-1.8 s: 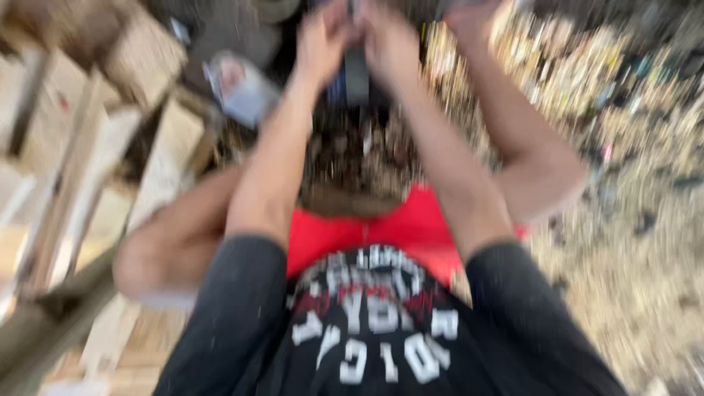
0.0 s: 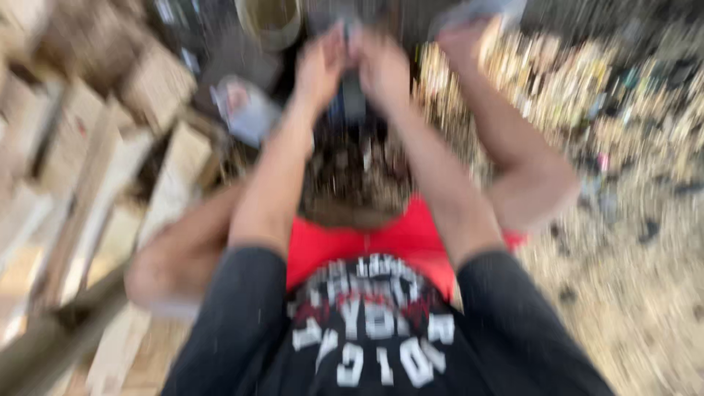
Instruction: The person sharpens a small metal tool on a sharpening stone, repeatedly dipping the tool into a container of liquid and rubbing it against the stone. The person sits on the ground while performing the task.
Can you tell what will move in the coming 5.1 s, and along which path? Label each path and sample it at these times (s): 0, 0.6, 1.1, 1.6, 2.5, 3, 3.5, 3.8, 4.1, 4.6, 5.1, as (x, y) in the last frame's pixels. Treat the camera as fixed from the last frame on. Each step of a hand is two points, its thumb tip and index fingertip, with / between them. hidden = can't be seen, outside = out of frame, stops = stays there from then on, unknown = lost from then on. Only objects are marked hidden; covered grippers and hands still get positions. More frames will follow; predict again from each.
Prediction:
small black metal blade tool: hidden (343, 120) (343, 79) (382, 66) (387, 76) (356, 113) (356, 117) (357, 73) (353, 81) (348, 92) (350, 54)
left hand: (346, 76)/(342, 54) (340, 75)/(339, 48) (340, 76)/(335, 55) outside outside/(275, 3) (366, 118)/(350, 88) (367, 114)/(354, 92) (363, 87)/(350, 68) (357, 83)/(352, 66) (359, 80)/(349, 58) (362, 73)/(353, 52)
right hand: (364, 79)/(355, 71) (355, 107)/(349, 94) (358, 87)/(346, 74) (354, 103)/(373, 73) (346, 121)/(382, 67) (371, 122)/(373, 103) (372, 115)/(365, 95) (374, 94)/(368, 79) (373, 77)/(372, 71) (370, 109)/(373, 76) (369, 77)/(363, 56)

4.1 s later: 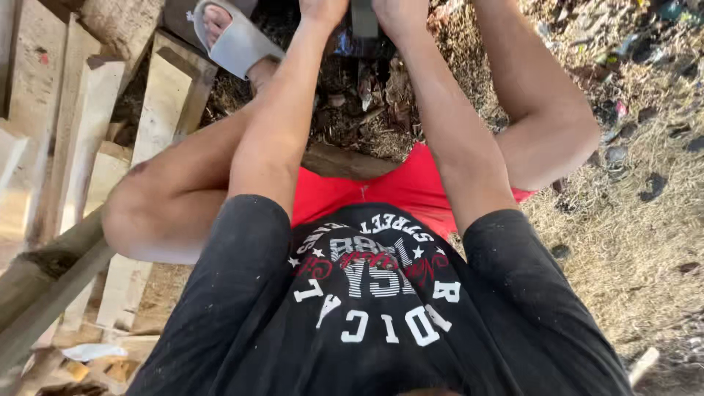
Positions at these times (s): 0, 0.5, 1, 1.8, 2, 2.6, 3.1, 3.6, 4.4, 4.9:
small black metal blade tool: (355, 3) (348, 17) outside (356, 19) (356, 31) (361, 63) (364, 88) hidden hidden (368, 30)
left hand: (360, 7)/outside (361, 1)/outside outside outside outside (358, 27)/(356, 25) outside outside outside (379, 20)/outside
right hand: outside (373, 39)/outside outside outside (384, 2)/outside (386, 53)/(377, 47) (388, 5)/outside outside (382, 5)/outside outside

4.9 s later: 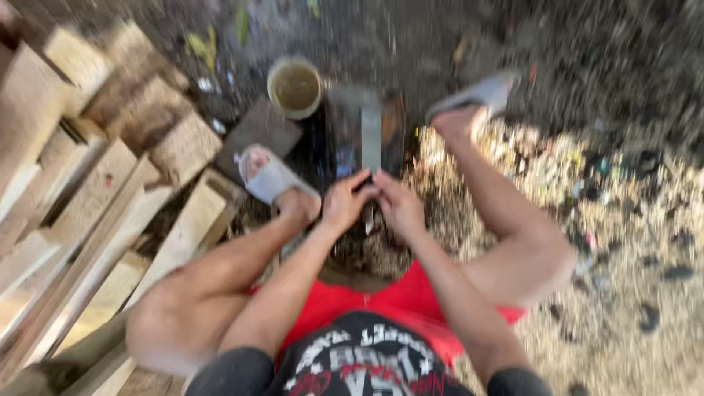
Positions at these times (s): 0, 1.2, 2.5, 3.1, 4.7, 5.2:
small black metal blade tool: (365, 183) hidden (355, 186) hidden (360, 163) (359, 113)
left hand: (373, 176)/(365, 157) (362, 152)/(358, 138) (357, 150)/(353, 127) (364, 161)/(362, 149) (368, 155)/(362, 137) (374, 127)/(369, 112)
right hand: (381, 143)/(375, 135) (377, 150)/(370, 143) (370, 150)/(361, 140) (377, 149)/(373, 148) (373, 158)/(370, 143) (374, 128)/(370, 119)

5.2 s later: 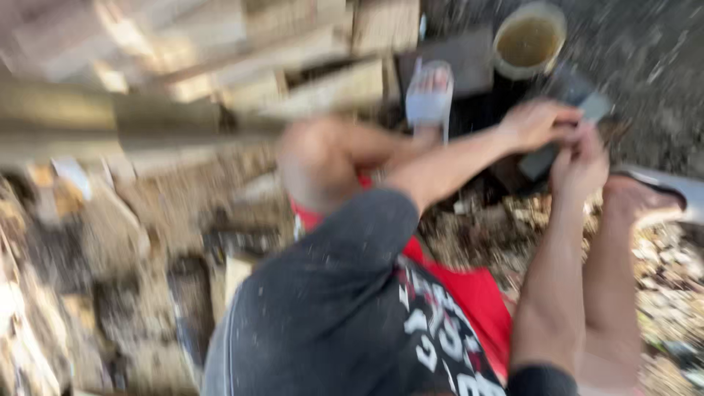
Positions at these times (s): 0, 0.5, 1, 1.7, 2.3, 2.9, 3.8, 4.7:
small black metal blade tool: (568, 128) (570, 128) (539, 155) (540, 145) (519, 181) (556, 139) (521, 178) hidden
left hand: (570, 153)/(577, 134) (538, 185)/(526, 148) (516, 161)/(545, 147) (516, 147)/(536, 144) (522, 153)/(541, 151) (522, 143)/(538, 143) (525, 148)/(542, 142) (542, 142)/(544, 137)
right hand: (566, 153)/(571, 142) (567, 150)/(588, 135) (532, 170)/(549, 158) (532, 168)/(544, 157) (537, 178)/(554, 162) (540, 168)/(546, 158) (547, 167)/(568, 150) (552, 159)/(549, 154)

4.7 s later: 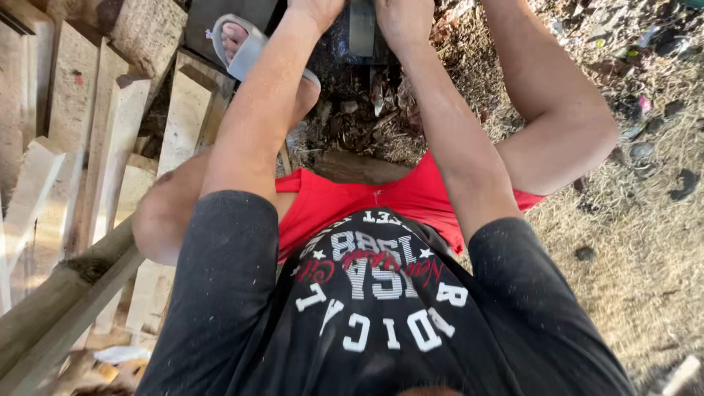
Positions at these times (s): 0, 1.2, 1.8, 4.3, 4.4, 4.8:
small black metal blade tool: hidden outside hidden (363, 78) hidden hidden
left hand: (358, 20)/(356, 13) (355, 12)/outside (352, 26)/(356, 9) outside (346, 19)/(351, 3) (352, 20)/(341, 10)
right hand: (380, 23)/(375, 21) (375, 27)/outside (377, 28)/(366, 3) (375, 15)/(362, 6) outside (364, 24)/outside

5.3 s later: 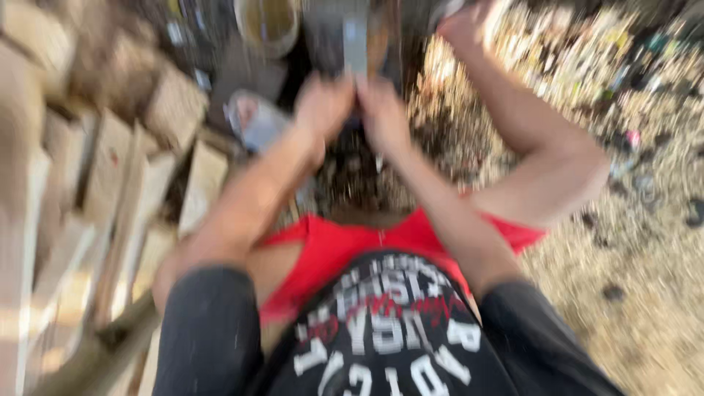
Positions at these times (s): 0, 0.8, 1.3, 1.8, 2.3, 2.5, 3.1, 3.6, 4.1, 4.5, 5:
small black metal blade tool: hidden (370, 125) (368, 126) (366, 128) (365, 129) (378, 109) (420, 137) (402, 121) (390, 117) (402, 123) (397, 128)
left hand: (343, 93)/(345, 77) (351, 86)/(355, 63) (346, 89)/(348, 78) (338, 91)/(345, 71) (350, 114)/(356, 92) (370, 120)/(367, 108) (413, 160)/(408, 142) (401, 148)/(388, 126) (390, 142)/(371, 127) (397, 144)/(383, 130) (391, 137)/(377, 121)
right hand: (362, 89)/(354, 70) (372, 80)/(363, 62) (371, 93)/(359, 77) (369, 96)/(362, 93) (370, 105)/(356, 93) (385, 118)/(394, 93) (436, 181)/(441, 150) (463, 88)/(414, 96) (420, 82)/(398, 92) (442, 87)/(412, 101) (430, 99)/(410, 113)

